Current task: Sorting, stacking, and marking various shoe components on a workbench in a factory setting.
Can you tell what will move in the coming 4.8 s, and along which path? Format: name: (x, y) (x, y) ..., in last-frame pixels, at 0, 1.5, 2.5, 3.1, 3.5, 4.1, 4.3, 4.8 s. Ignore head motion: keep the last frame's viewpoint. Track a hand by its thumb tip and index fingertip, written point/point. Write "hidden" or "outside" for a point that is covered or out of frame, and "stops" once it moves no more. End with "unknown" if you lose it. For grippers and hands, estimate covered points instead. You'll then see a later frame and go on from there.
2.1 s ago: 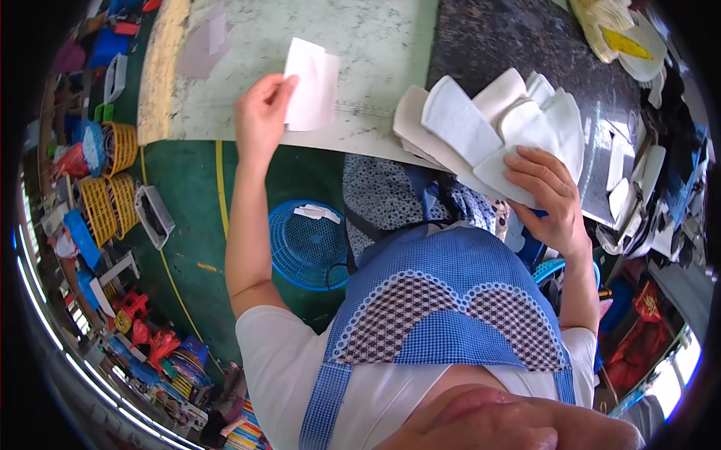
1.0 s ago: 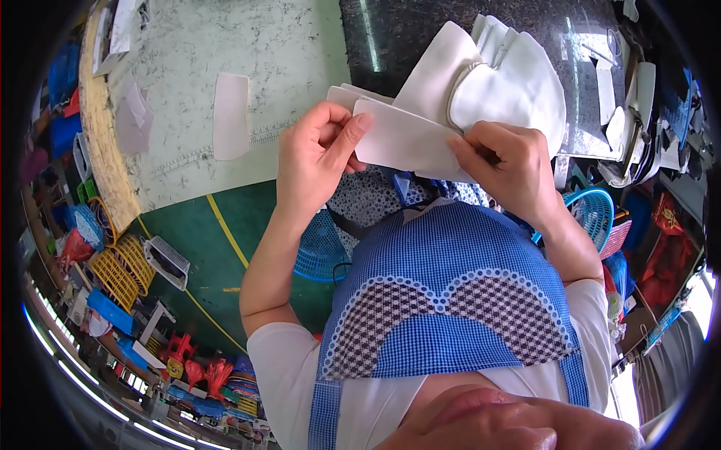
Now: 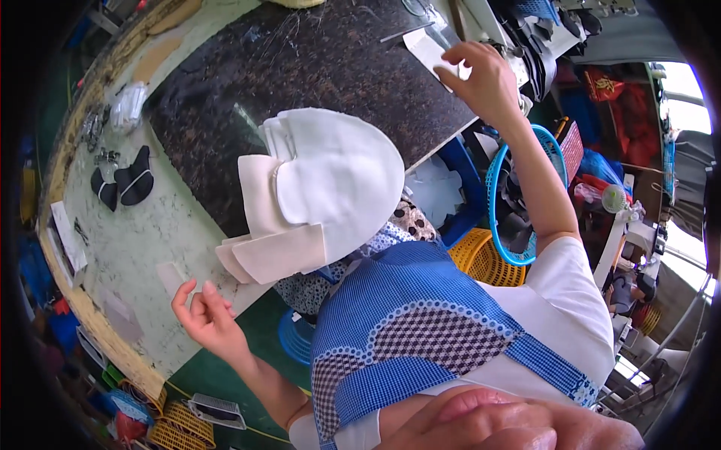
stack of white shoe uppers: (321, 189) (323, 181) (297, 193) (253, 246) (290, 200) (250, 231) (252, 224) (278, 204)
thin marking pen: (406, 33) (406, 33) (321, 156) (309, 150) (341, 106) (302, 160) (292, 160) (397, 102)
left hand: (211, 282)/(194, 281) (308, 217)/(301, 197) (365, 223)/(365, 196) (229, 264)/(188, 260) (321, 243)/(298, 228) (219, 269)/(183, 285) (221, 252)/(198, 238) (231, 228)/(210, 221)
right hand: (441, 74)/(444, 65) (306, 107)/(308, 89) (315, 160)/(306, 169) (306, 135)/(299, 153) (337, 93)/(326, 116) (287, 172)/(280, 175) (279, 170)/(275, 171) (383, 83)/(374, 113)

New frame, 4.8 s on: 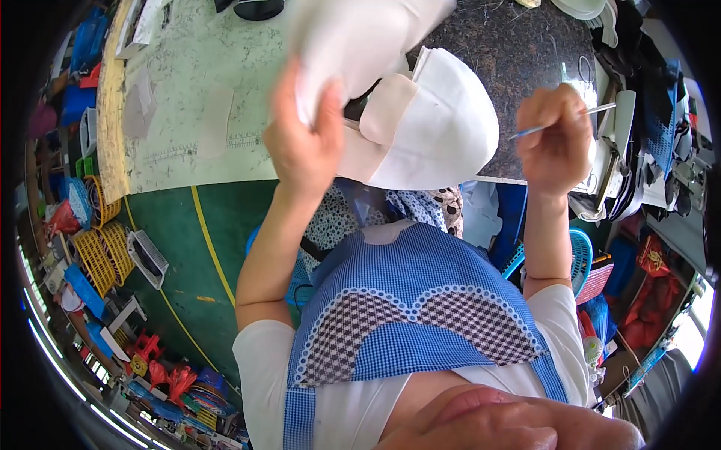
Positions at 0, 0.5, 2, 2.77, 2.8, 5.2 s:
stack of white shoe uppers: (400, 107) (402, 109) (380, 90) (380, 82) (380, 82) outside
thin marking pen: (561, 120) (506, 86) (501, 117) (505, 118) (486, 111) (557, 83)
left hand: (337, 91)/(327, 68) (410, 181)/(398, 117) (323, 99)/(315, 86) (337, 97)/(311, 76) (336, 97)/(312, 77) (249, 59)/(253, 83)
right hand: (555, 100)/(532, 113) (506, 80)/(479, 83) (481, 109)/(458, 119) (495, 115)/(475, 118) (468, 108)/(452, 109) unknown

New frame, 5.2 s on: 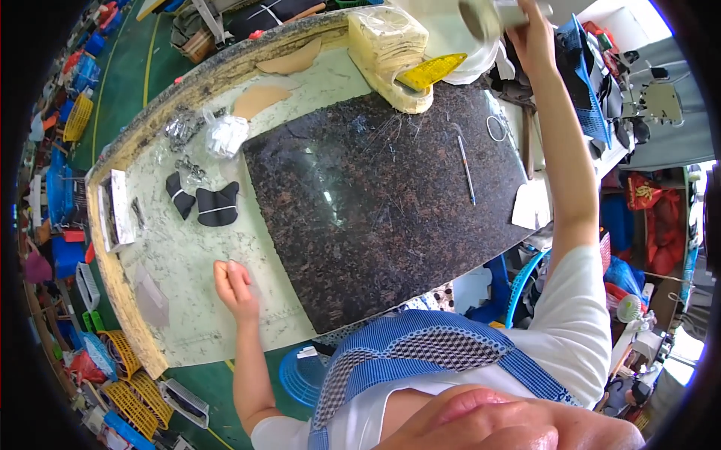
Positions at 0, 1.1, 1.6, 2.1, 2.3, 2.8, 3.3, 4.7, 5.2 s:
pale pink fabric strip: hidden (228, 306) (174, 275) (114, 267) (147, 204) (115, 254) hidden hidden hidden
blue rectangular basket: (584, 84) (584, 84) (584, 84) (584, 84) (584, 84) (584, 84) (587, 88) (243, 316) (88, 327)
large pile of black shoe pieces: (603, 79) hidden hidden hidden hidden hidden (593, 83) (225, 286) (141, 186)
left hand: (227, 263)/(239, 279) (248, 311)/(213, 306) (180, 286)/(170, 282) (117, 273)/(109, 271) (140, 220)/(134, 213) (113, 258)/(108, 250) (114, 319)/(119, 313) (163, 348)/(153, 333) (148, 353)/(98, 395)
right hand: (516, 2)/(507, 7) outside (418, 7)/(421, 7) (605, 154)/(595, 141) (556, 198)/(548, 184) (599, 198)/(591, 195) (594, 110)/(585, 112) (378, 333)/(386, 326) (168, 187)/(193, 108)

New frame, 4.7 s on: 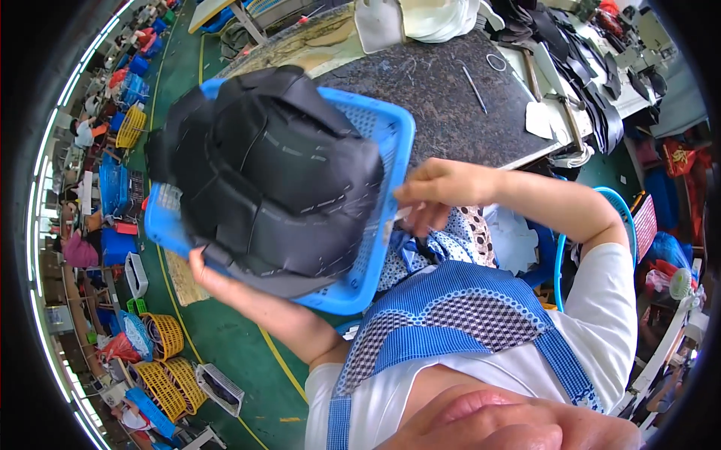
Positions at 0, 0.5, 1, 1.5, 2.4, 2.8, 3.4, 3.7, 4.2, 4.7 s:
blue rectangular basket: (282, 197) (175, 81) (245, 47) (165, 116) (153, 190) (145, 194) (182, 186) (172, 184) (179, 163) (179, 163)
large pile of black shoe pieces: (270, 174) (225, 75) (372, 91) (382, 112) (366, 112) (364, 81) (360, 93) stops
small clear plastic bag: hidden hidden hidden (295, 100) (295, 100) (295, 100) (281, 54) (557, 162) hidden hidden
small stack of black shoe pieces: hidden hidden hidden hidden hidden hidden hidden hidden (546, 28) outside
left hand: (197, 247)/(192, 238) (221, 71)/(186, 48) (313, 70)/(313, 52) (150, 152)/(120, 171) (129, 225)/(105, 250) (99, 234)/(87, 241) (144, 237)/(144, 241) (130, 243)/(129, 244) (160, 102)/(185, 116) (159, 257)/(186, 262)
right hand: (402, 197)/(414, 204) (253, 56)/(266, 39) (368, 87)/(363, 74) (489, 90)/(484, 90) (390, 184)/(372, 139) (363, 139)/(350, 104) (286, 14)/(282, 17) (547, 141)/(548, 142) (559, 62)/(564, 53) outside

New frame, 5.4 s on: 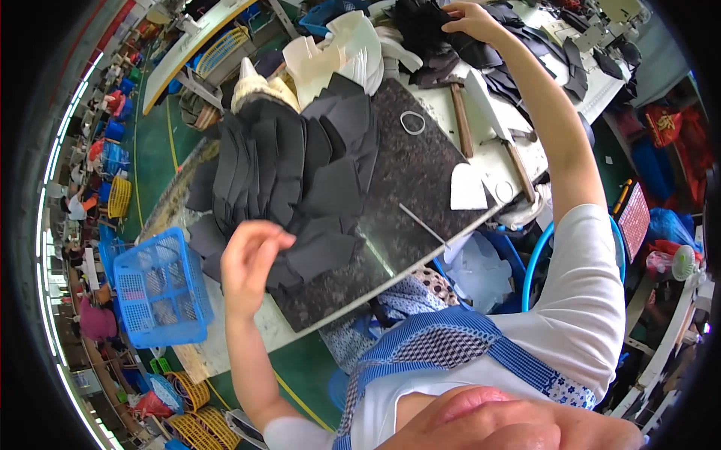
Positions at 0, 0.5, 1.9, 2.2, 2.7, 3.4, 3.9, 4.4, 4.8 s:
small stack of black shoe pieces: (428, 25) (364, 237) (343, 149) hidden hidden hidden hidden hidden hidden
round blue basket: (312, 403) (312, 403) (312, 403) (312, 403) (312, 403) (312, 403) (312, 403) (361, 403) (361, 386)
bunch of white strips: (357, 373) (357, 373) (357, 373) (357, 373) (357, 373) (357, 373) (357, 373) (357, 373) (358, 343)
left hand: (272, 244)/(276, 239) (341, 195)/(357, 164) (311, 287)/(318, 292) (333, 355)/(339, 366) (467, 383)/(475, 370) (476, 357)/(474, 346) (468, 359)/(466, 349) (396, 386)/(396, 382) (368, 330)/(378, 332)
right hand: (447, 27)/(441, 16) (368, 250)/(343, 176) outside (288, 250)/(264, 233) (257, 339)/(262, 341) (261, 290)/(260, 297) (258, 279)/(256, 280) (327, 347)/(328, 350) (353, 340)/(352, 350)

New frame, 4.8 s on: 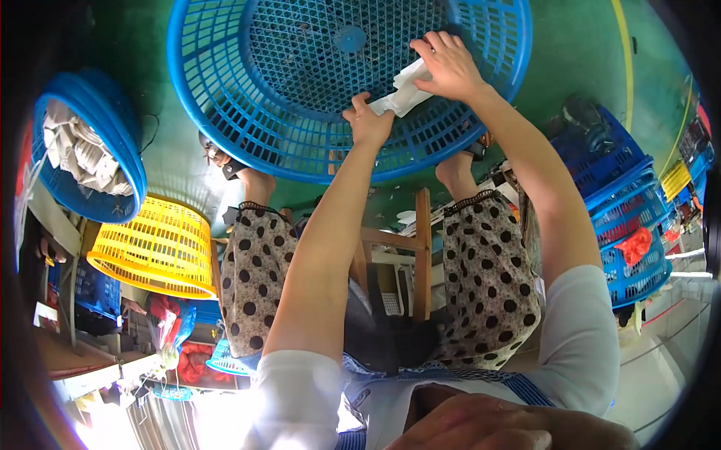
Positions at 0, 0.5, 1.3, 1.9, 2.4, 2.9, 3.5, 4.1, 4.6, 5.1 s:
round blue basket: (350, 45) (350, 45) (350, 45) (384, 62) (386, 59) (409, 61) (388, 47) stops
bunch of white strips: (406, 91) (411, 119) (402, 122) (404, 122) (401, 122) (520, 228) (538, 388) hidden hidden hidden
left hand: (391, 115)/(363, 98) (399, 141)/(387, 129) (223, 152)/(201, 146) (268, 141)/(256, 137) (270, 139)/(258, 135) (279, 136)/(251, 109) (140, 219)/(148, 176) (160, 262)/(170, 257) (170, 280)/(184, 287) (117, 277)/(125, 271)
right hand: (419, 78)/(415, 47) (430, 124)/(422, 99) (410, 136)/(409, 116) (405, 136)/(407, 120) (402, 129)/(403, 121) (505, 244)/(491, 196) (532, 381)/(547, 365) (531, 418)/(545, 417) (300, 405)/(265, 398) (82, 158)/(66, 156)

